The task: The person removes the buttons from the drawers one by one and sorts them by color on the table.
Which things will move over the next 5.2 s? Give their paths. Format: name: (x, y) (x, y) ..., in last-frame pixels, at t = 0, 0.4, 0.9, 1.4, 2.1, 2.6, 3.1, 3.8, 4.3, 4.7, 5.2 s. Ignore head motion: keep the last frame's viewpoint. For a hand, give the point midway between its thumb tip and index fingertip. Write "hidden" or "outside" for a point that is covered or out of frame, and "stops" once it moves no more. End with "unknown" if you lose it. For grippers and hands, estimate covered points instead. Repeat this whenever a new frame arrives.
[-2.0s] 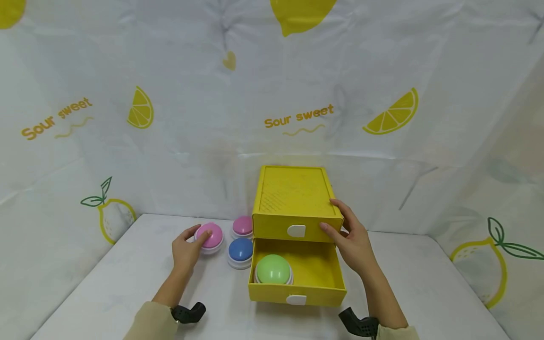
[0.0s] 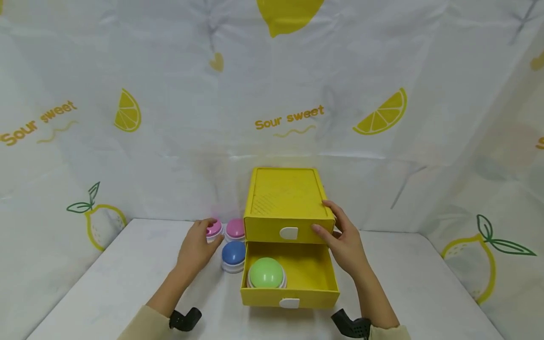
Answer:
green button: (266, 274) (266, 274) (269, 276) (274, 275) (279, 275) (280, 275) (278, 274) (235, 257) (209, 276) (218, 288) (219, 290)
left hand: (227, 232) (261, 258) (280, 270) (287, 268) (291, 270) (295, 270) (295, 272) (246, 248) (216, 261) (226, 272) (228, 278)

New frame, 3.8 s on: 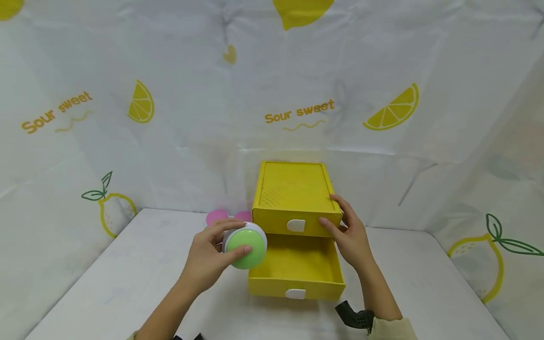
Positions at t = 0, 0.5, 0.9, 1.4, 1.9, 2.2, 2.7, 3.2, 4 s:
green button: (245, 246) (218, 265) (226, 277) (227, 279) (230, 276) (234, 272) stops
left hand: (255, 239) (225, 252) (233, 262) (235, 268) (241, 274) (243, 270) (242, 257) (265, 292) (298, 297)

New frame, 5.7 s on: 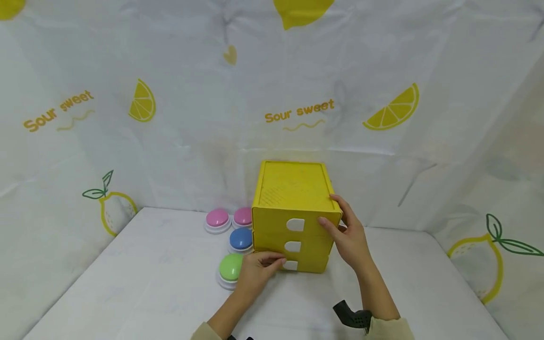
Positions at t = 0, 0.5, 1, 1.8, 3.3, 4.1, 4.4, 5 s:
yellow drawer with white handle: (291, 264) (291, 264) (291, 267) (291, 286) stops
green button: hidden hidden (308, 272) (308, 272) (312, 284) (309, 276) (290, 271) (220, 249)
left hand: (291, 259) (293, 266) (293, 274) (291, 307) (320, 280) (321, 272) (302, 263) (226, 239)

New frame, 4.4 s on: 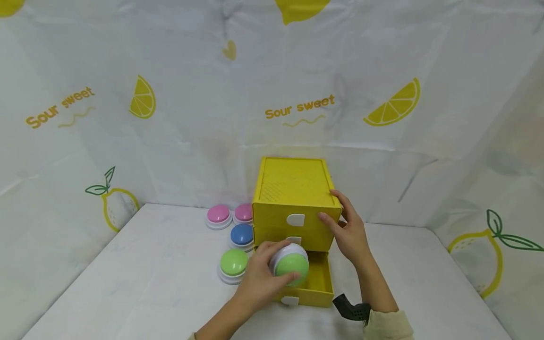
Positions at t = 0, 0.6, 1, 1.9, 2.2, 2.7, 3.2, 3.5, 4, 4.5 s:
green button: (290, 265) (220, 245) (202, 249) (200, 262) stops
blue button: (268, 270) (268, 270) (268, 270) (268, 270) (268, 270) (268, 270) (275, 275) (281, 276) (285, 278) (291, 275)
left hand: (302, 259) (227, 234) (208, 240) (207, 252) (222, 249) (278, 270) (289, 272) (290, 273) (296, 275) (304, 274)

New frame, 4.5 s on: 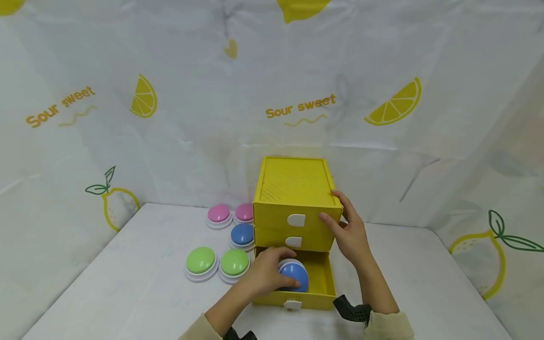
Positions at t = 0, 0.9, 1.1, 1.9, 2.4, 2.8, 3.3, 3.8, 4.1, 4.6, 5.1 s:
blue button: (292, 276) (268, 259) (249, 248) (210, 229) (213, 235) stops
left hand: (305, 274) (278, 253) (259, 241) (213, 221) (215, 228) (215, 228) (212, 227) (252, 262) (269, 297) (289, 303) (297, 307)

